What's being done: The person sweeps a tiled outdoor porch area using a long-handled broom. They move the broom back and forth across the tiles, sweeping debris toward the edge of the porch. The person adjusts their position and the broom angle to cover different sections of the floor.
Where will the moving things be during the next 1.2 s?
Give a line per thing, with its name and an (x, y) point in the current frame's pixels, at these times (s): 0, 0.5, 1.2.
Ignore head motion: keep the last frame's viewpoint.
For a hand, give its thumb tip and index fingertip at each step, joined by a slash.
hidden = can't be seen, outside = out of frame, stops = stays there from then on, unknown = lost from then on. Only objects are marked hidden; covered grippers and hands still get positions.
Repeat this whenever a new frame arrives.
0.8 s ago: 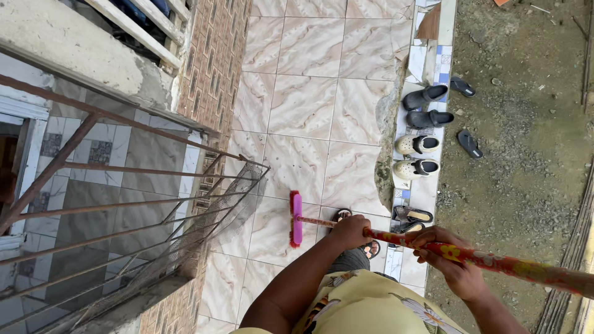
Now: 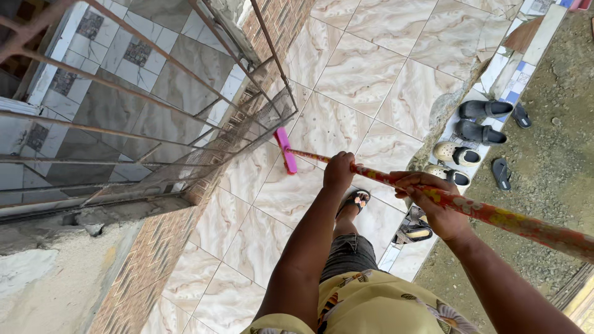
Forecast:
long-handled broom with pink head and red patterned handle: (369, 173) (361, 209) (317, 194)
left hand: (359, 165)/(352, 164) (348, 212)/(342, 208) (310, 188)/(308, 188)
right hand: (411, 187)/(399, 181) (413, 211)/(398, 210) (360, 203)/(350, 198)

